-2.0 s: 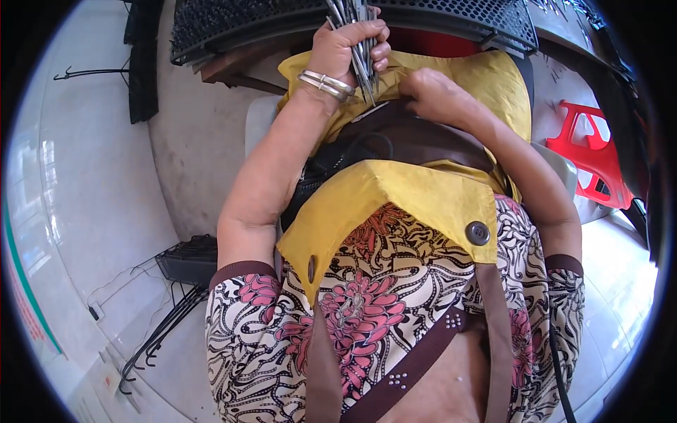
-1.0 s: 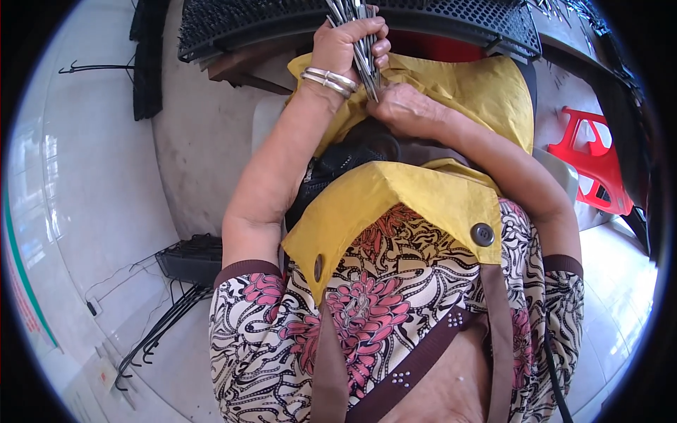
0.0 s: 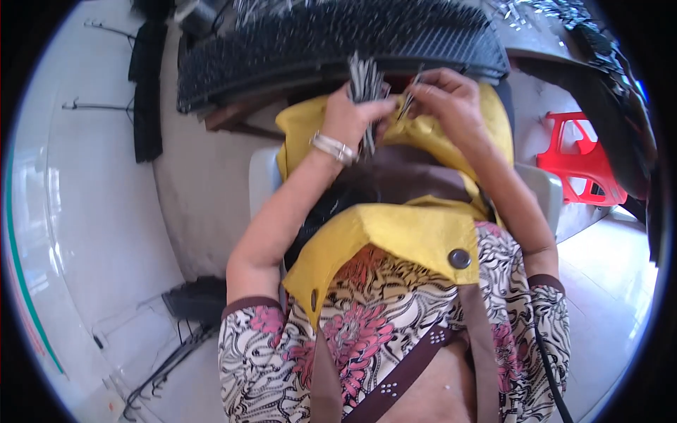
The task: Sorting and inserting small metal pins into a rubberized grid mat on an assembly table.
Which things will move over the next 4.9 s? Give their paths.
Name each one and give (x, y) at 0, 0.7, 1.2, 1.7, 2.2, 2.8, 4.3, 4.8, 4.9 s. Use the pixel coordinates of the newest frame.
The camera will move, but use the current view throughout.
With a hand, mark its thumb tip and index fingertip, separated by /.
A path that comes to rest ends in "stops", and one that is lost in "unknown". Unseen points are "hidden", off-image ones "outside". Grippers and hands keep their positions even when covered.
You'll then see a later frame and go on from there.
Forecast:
large bundle of metal pins: (366, 103) (365, 116) (349, 116) (358, 111) (358, 112) (364, 112) (369, 119) stops
thin metal pin: (410, 93) (400, 103) (405, 97) (447, 41) hidden hidden hidden hidden hidden
thin metal pin: (405, 106) hidden hidden (391, 92) (388, 92) (391, 98) hidden hidden hidden
thin metal pin: hidden hidden hidden hidden hidden hidden (420, 58) (410, 41) (404, 44)
left hand: (390, 103)/(383, 92) (390, 131)/(385, 116) (372, 126)/(366, 108) (382, 111)/(373, 97) (383, 111)/(372, 100) (390, 113)/(380, 100) (395, 124)/(388, 111) (397, 125)/(395, 111) (397, 125)/(395, 111)
right hand: (416, 86)/(413, 84) (396, 101)/(397, 85) (424, 77)/(424, 82) (449, 36)/(447, 33) (421, 27)/(421, 23) (401, 79)/(400, 80) (437, 44)/(435, 46) (410, 37)/(413, 32) (406, 42)/(408, 37)

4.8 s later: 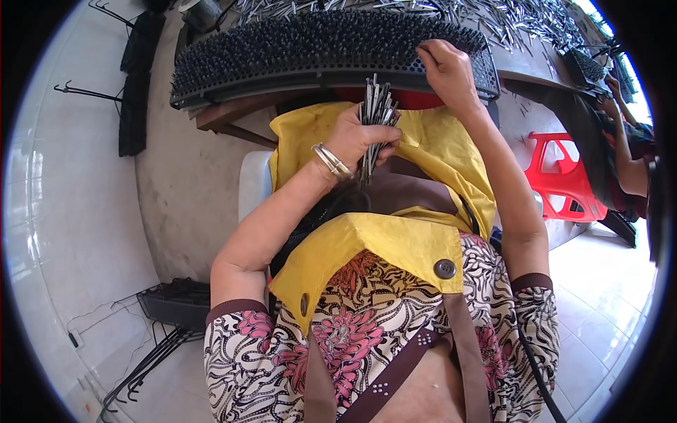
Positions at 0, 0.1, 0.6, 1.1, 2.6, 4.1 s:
large bundle of metal pins: (374, 127) (375, 128) (379, 130) (377, 128) (376, 130) (414, 139)
thin metal pin: hidden hidden (398, 103) (416, 54) hidden hidden
left hand: (398, 133)/(397, 119) (398, 133)/(397, 119) (405, 140)/(402, 123) (402, 137)/(399, 119) (402, 140)/(400, 121) (437, 149)/(438, 132)
right hand: (420, 48)/(423, 44) (414, 53)/(417, 48) (402, 92)/(398, 93) (427, 48)/(426, 45) (414, 49)/(414, 43) (443, 51)/(444, 42)

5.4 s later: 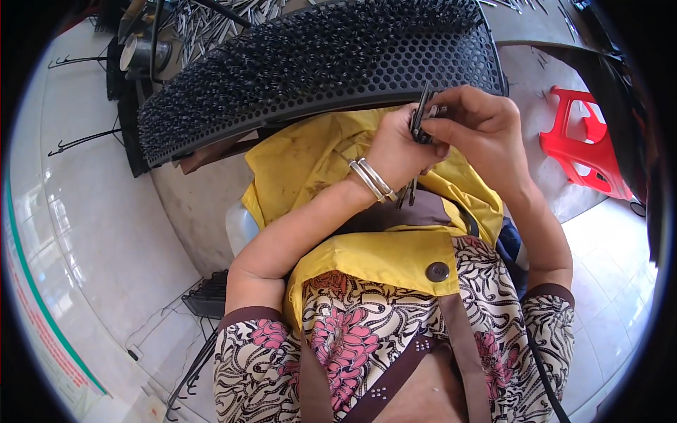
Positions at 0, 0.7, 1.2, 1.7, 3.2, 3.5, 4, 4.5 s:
large bundle of metal pins: (417, 140) (405, 144) (402, 122) (393, 134) (392, 128) (405, 142) (411, 145) (410, 139)
small bunch of metal pins: (431, 112) (471, 66) (453, 103) (443, 116) (445, 100) (442, 27) (435, 29) (423, 26)
left hand: (445, 147)/(446, 121) (436, 160)/(432, 139) (437, 126)/(424, 103) (430, 138)/(417, 113) (430, 130)/(415, 107) (439, 146)/(427, 123) (444, 150)/(434, 131) (445, 148)/(432, 129)
right hand: (430, 127)/(430, 114) (477, 46)/(481, 45) (457, 81)/(463, 81) (454, 94)/(451, 95) (455, 73)/(445, 65) (462, 24)/(456, 10) (455, 34)/(449, 21) (439, 24)/(435, 12)

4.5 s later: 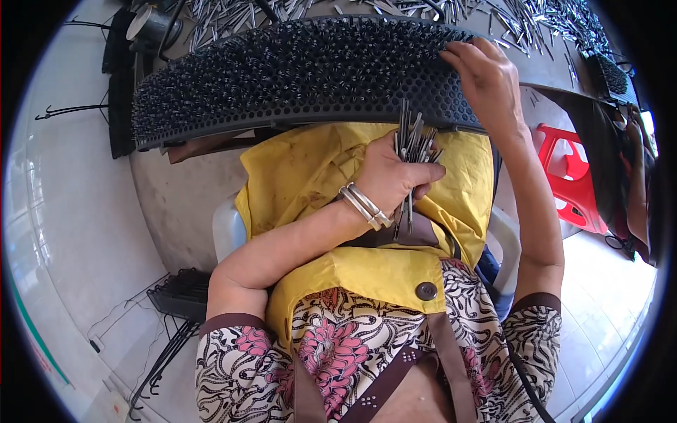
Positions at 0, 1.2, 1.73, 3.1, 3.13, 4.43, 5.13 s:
large bundle of metal pins: (411, 159) (419, 173) (414, 173) (418, 156) (418, 156) (426, 153) (434, 161)
small bunch of metal pins: hidden (490, 74) (476, 66) hidden hidden hidden hidden
thin metal pin: hidden hidden hidden (473, 121) (479, 114) (482, 53) hidden
left hand: (443, 172)/(434, 153) (449, 182)/(448, 165) (441, 184)/(442, 164) (444, 151)/(442, 145) (443, 151)/(440, 145) (454, 147)/(447, 140) (467, 168)/(460, 162)
right hand: (457, 56)/(456, 45) (514, 73)/(506, 65) (490, 73)/(486, 63) (486, 107)/(483, 101) (492, 98)/(489, 92) (489, 56)/(494, 46) (464, 125)/(457, 121)

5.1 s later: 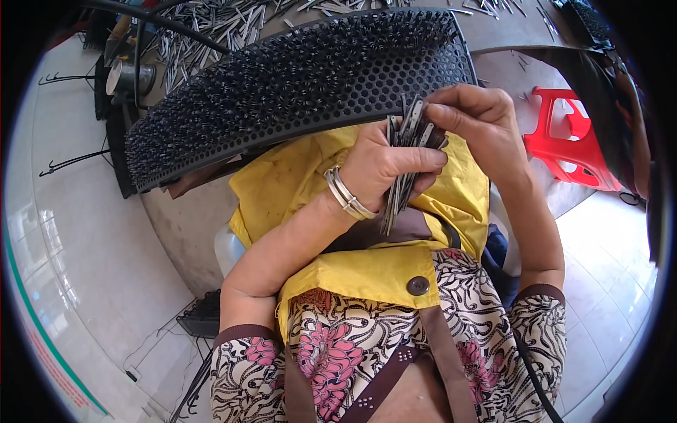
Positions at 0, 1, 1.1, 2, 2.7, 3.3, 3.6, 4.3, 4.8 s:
small bunch of metal pins: hidden (461, 41) (453, 41) (430, 37) hidden hidden hidden hidden hidden
small bunch of metal pins: hidden hidden hidden hidden hidden (446, 98) (468, 41) (462, 47) hidden
left hand: (441, 157)/(433, 151) (428, 147)/(432, 141) (428, 148)/(432, 142) (425, 148)/(428, 142) (438, 152)/(435, 141) (438, 153)/(431, 142) (428, 151)/(432, 144) stops
right hand: (432, 111)/(425, 107) (482, 33)/(475, 28) (475, 32)/(468, 25) (438, 39)/(437, 31) (430, 100)/(425, 96) (469, 82)/(461, 81) (489, 38)/(484, 30) (479, 55)/(475, 49) (446, 39)/(450, 33)

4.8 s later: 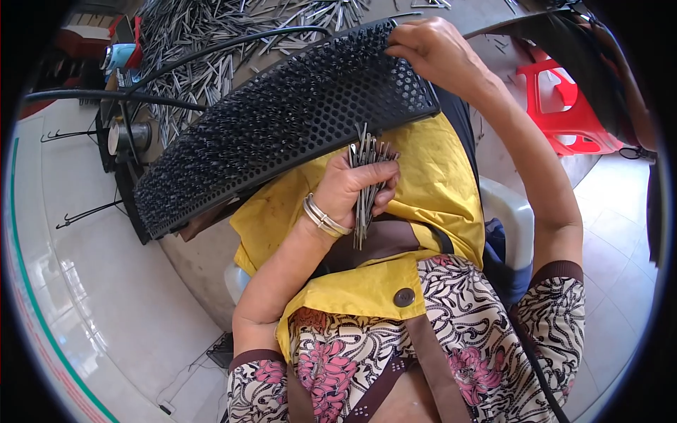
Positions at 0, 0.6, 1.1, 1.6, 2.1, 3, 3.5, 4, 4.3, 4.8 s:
large bundle of metal pins: (367, 179) (339, 141) (337, 118) (348, 117) (334, 123) (357, 167) (364, 160) (367, 167) (364, 166) (374, 159)
thin metal pin: hidden hidden hidden hidden hidden (402, 169) (423, 101) (415, 43) (411, 50) hidden
left hand: (393, 165)/(394, 156) (348, 100)/(365, 95) (345, 82)/(343, 80) (369, 110)/(360, 86) (349, 98)/(349, 98) (387, 171)/(376, 164) (390, 149)/(389, 152) (390, 159)/(386, 158) (393, 158)/(388, 155) (404, 160)/(400, 149)
right hand: (395, 49)/(397, 42) (408, 105)/(395, 99) (352, 170)/(359, 162) (359, 162)/(373, 173) (376, 148)/(372, 155) (404, 177)/(408, 167) (438, 90)/(438, 74) (425, 35)/(425, 20) (422, 59)/(417, 45) (415, 149)/(418, 142)

